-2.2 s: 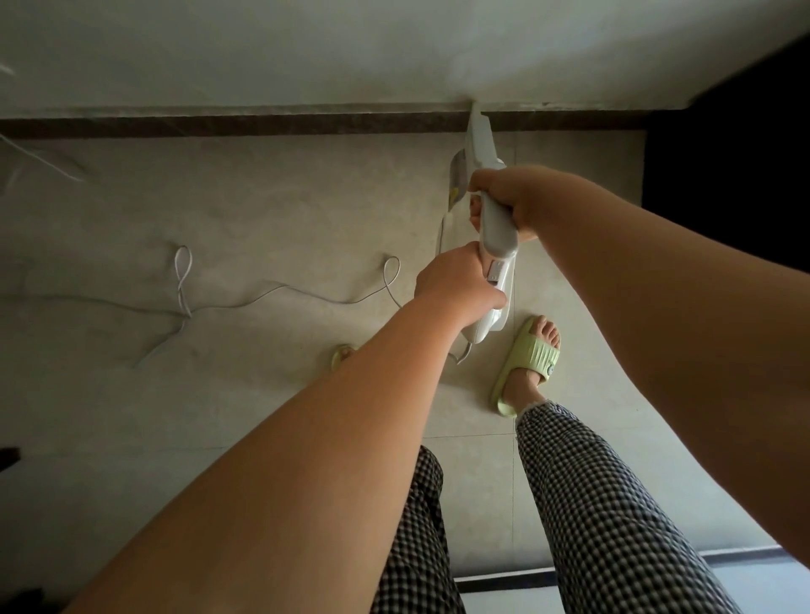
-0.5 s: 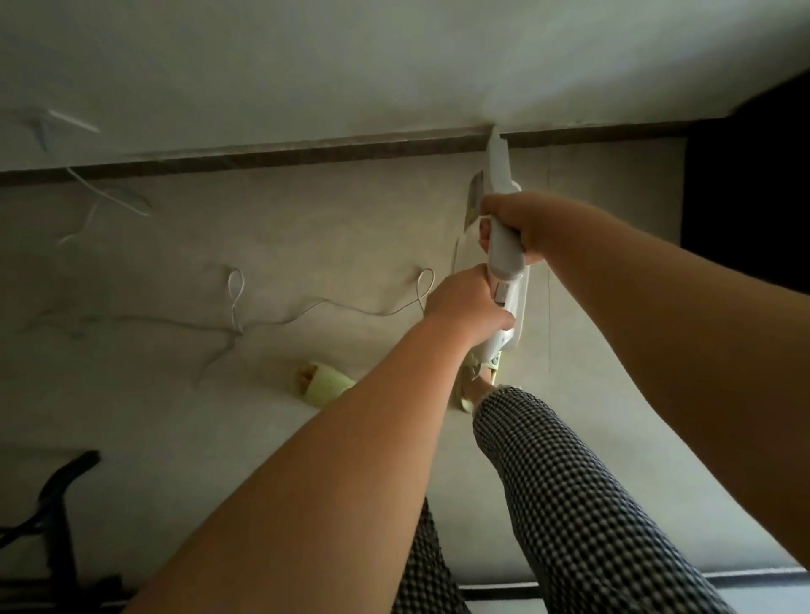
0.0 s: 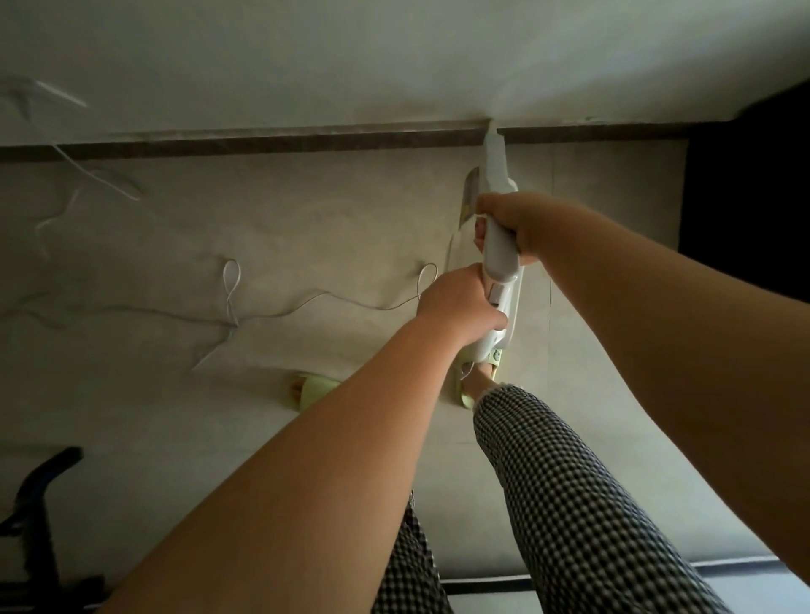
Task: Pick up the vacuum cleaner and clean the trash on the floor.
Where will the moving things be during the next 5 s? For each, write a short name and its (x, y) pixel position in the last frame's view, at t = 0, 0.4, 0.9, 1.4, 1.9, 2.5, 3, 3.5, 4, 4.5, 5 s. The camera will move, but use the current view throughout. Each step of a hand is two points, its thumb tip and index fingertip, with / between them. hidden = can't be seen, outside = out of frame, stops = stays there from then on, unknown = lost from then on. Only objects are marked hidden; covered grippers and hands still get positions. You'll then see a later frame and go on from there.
white handheld vacuum cleaner: (486, 247) (458, 249) (429, 252) (405, 255) (384, 258) (357, 257) (316, 259) (308, 257) (313, 246) (302, 237) (255, 241)
left hand: (505, 319)/(493, 288) (476, 319)/(464, 290) (447, 322)/(434, 293) (424, 322)/(413, 295) (404, 324)/(394, 294) (379, 324)/(369, 294) (334, 326)/(328, 294) (322, 330)/(317, 298) (325, 316)/(319, 284) (311, 308)/(307, 277) (259, 309)/(259, 277)
right hand: (470, 214)/(476, 223) (444, 217)/(452, 224) (414, 223)/(422, 229) (391, 225)/(396, 230) (370, 226)/(376, 231) (345, 227)/(349, 233) (304, 229)/(307, 234) (306, 226)/(305, 234) (310, 213)/(311, 216) (292, 206)/(302, 212) (247, 208)/(255, 215)

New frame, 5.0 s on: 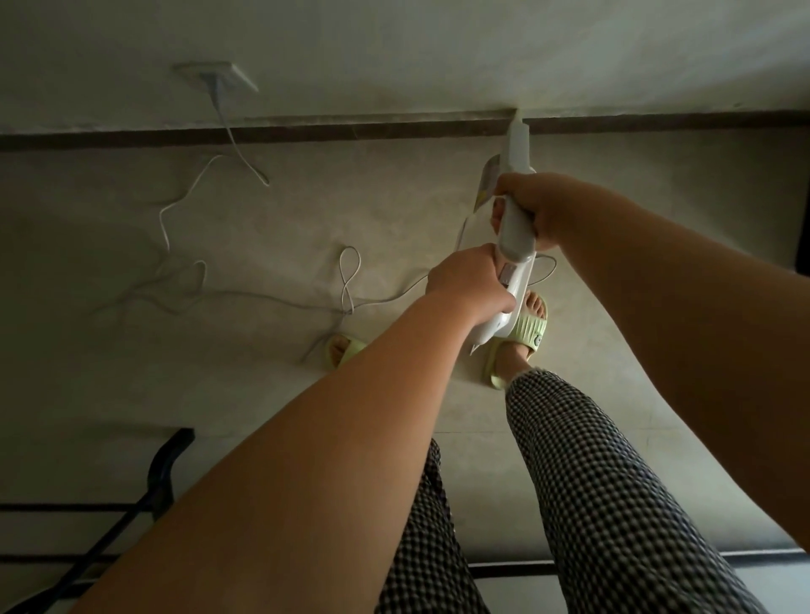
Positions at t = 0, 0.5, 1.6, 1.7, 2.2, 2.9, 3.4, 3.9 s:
white handheld vacuum cleaner: (500, 230) (470, 235) (431, 239) (428, 239) (418, 241) (405, 244) (392, 244) (378, 246)
left hand: (511, 298)/(498, 267) (483, 305)/(471, 273) (444, 309)/(434, 277) (441, 309)/(431, 277) (431, 312)/(422, 280) (420, 314)/(409, 282) (406, 314)/(398, 281) (392, 317)/(384, 286)
right hand: (489, 197)/(496, 204) (460, 204)/(464, 207) (420, 209)/(425, 210) (418, 208)/(423, 211) (408, 211)/(412, 214) (393, 213)/(397, 218) (380, 213)/(385, 217) (366, 215)/(372, 219)

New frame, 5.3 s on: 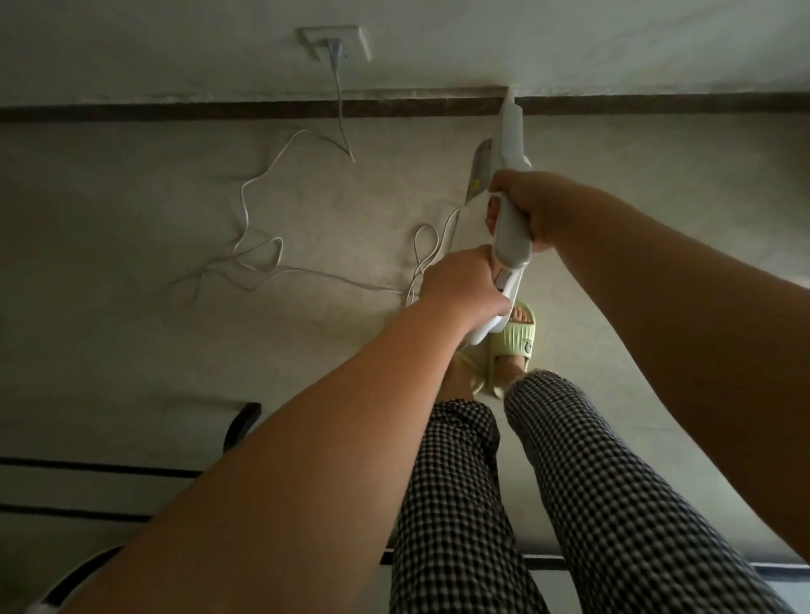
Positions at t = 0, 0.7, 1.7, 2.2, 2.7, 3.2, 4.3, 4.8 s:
white handheld vacuum cleaner: (499, 223) (484, 225) (412, 232) (391, 232) (372, 234) (353, 237) (313, 242) (297, 246)
left hand: (507, 301)/(497, 269) (500, 298)/(486, 270) (426, 302)/(417, 270) (402, 302)/(396, 268) (387, 304)/(377, 276) (369, 307)/(360, 277) (332, 310)/(322, 282) (319, 311)/(310, 284)
right hand: (484, 192)/(488, 198) (470, 194)/(473, 198) (400, 201)/(404, 203) (378, 200)/(384, 205) (359, 202)/(365, 204) (339, 206)/(346, 208) (297, 212)/(302, 217) (281, 216)/(283, 219)

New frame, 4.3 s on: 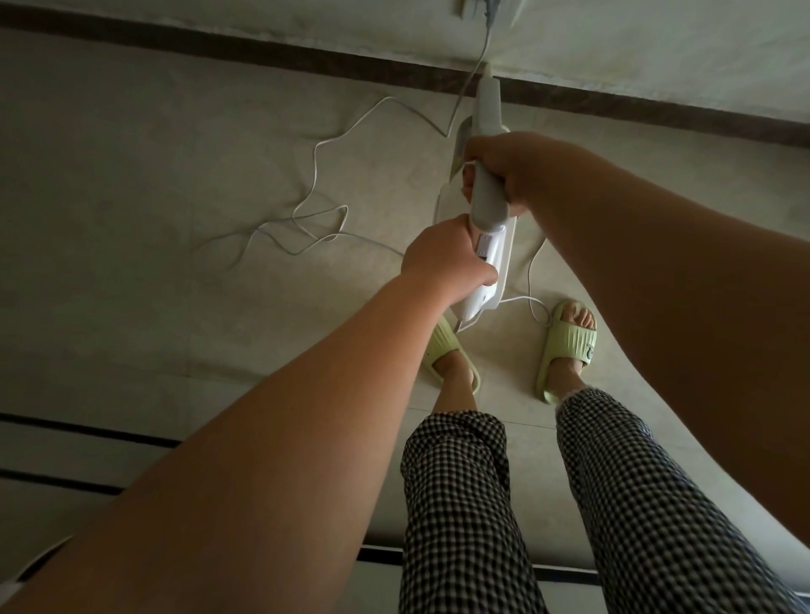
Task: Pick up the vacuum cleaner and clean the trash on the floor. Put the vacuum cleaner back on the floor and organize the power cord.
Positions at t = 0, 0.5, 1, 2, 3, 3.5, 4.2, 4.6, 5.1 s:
white handheld vacuum cleaner: (478, 197) (460, 199) (445, 192) (467, 209) (625, 215) (704, 238) (609, 292) (590, 334) (520, 413)
grey power cord: (376, 244) (376, 244) (376, 244) (376, 244) (376, 244) (376, 244) (376, 244) (376, 244) (505, 272)
left hand: (494, 273)/(478, 243) (480, 272)/(464, 243) (478, 266)/(464, 241) (499, 267)/(485, 246) (650, 278)/(640, 255) (729, 295)/(710, 276) (654, 339)/(637, 332) (607, 336)/(593, 335) (527, 419)/(528, 420)
right hand: (460, 163)/(465, 169) (441, 166)/(445, 169) (431, 162)/(437, 168) (462, 180)/(465, 182) (629, 186)/(642, 191) (681, 215)/(685, 216) (588, 266)/(601, 274) (588, 267)/(590, 275) (544, 285)/(546, 298)

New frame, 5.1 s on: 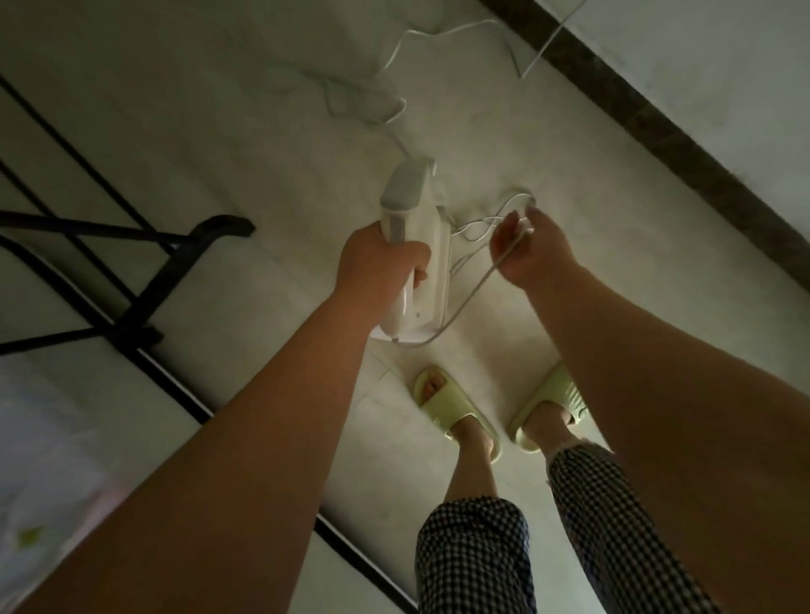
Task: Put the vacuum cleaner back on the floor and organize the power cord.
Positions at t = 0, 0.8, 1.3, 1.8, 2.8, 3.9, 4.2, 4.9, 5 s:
white handheld vacuum cleaner: (415, 251) (398, 249) (396, 244) (376, 273) (266, 253) (231, 61) (181, 27) (264, 81) (272, 86)
grey power cord: (497, 224) (410, 160) (428, 167) (421, 176) (310, 234) (247, 9) outside (325, 71) (329, 76)
left hand: (419, 265)/(418, 262) (361, 163)/(398, 205) (420, 172)/(396, 204) (366, 213)/(363, 245) (267, 228)/(252, 223) (240, 5)/(229, 17) (203, 1)/(180, 22) (316, 112)/(302, 106) (323, 115)/(313, 107)
right hand: (520, 206)/(514, 212) (427, 248)/(395, 224) (416, 270)/(392, 255) (504, 116)/(488, 122) (311, 182)/(323, 194) (289, 68)/(247, 55) (323, 12)/(314, 23) (350, 94)/(349, 76) (348, 90)/(347, 67)

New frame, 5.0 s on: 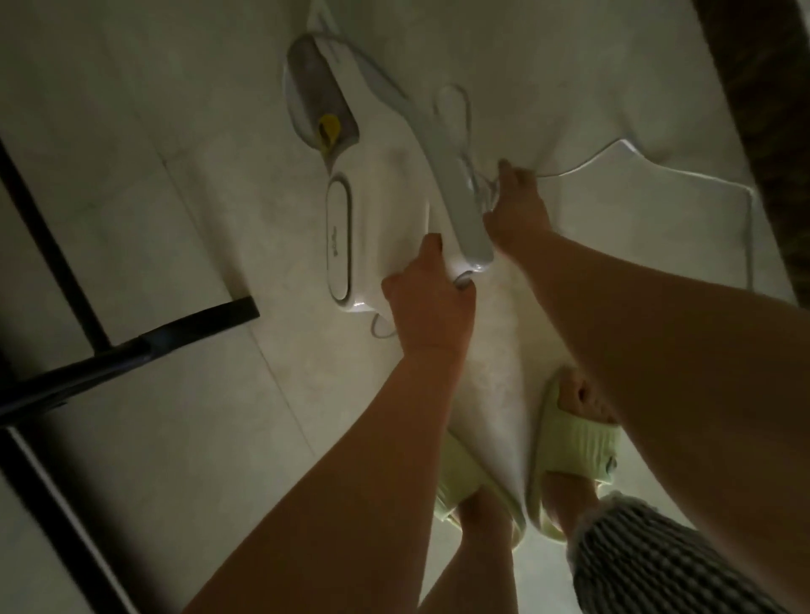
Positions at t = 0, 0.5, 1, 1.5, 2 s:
white handheld vacuum cleaner: (386, 184) (384, 188) (490, 279) (636, 363) (726, 338)
grey power cord: (483, 187) (490, 227) (663, 336) (790, 435) outside
left hand: (454, 275)/(441, 248) (465, 275)/(440, 248) (610, 351)/(561, 316) (714, 473)/(697, 447) (804, 439)/(793, 411)
right hand: (492, 202)/(505, 161) (497, 262)/(488, 255) (634, 397)/(635, 403) (762, 469)/(708, 452) outside/(793, 424)

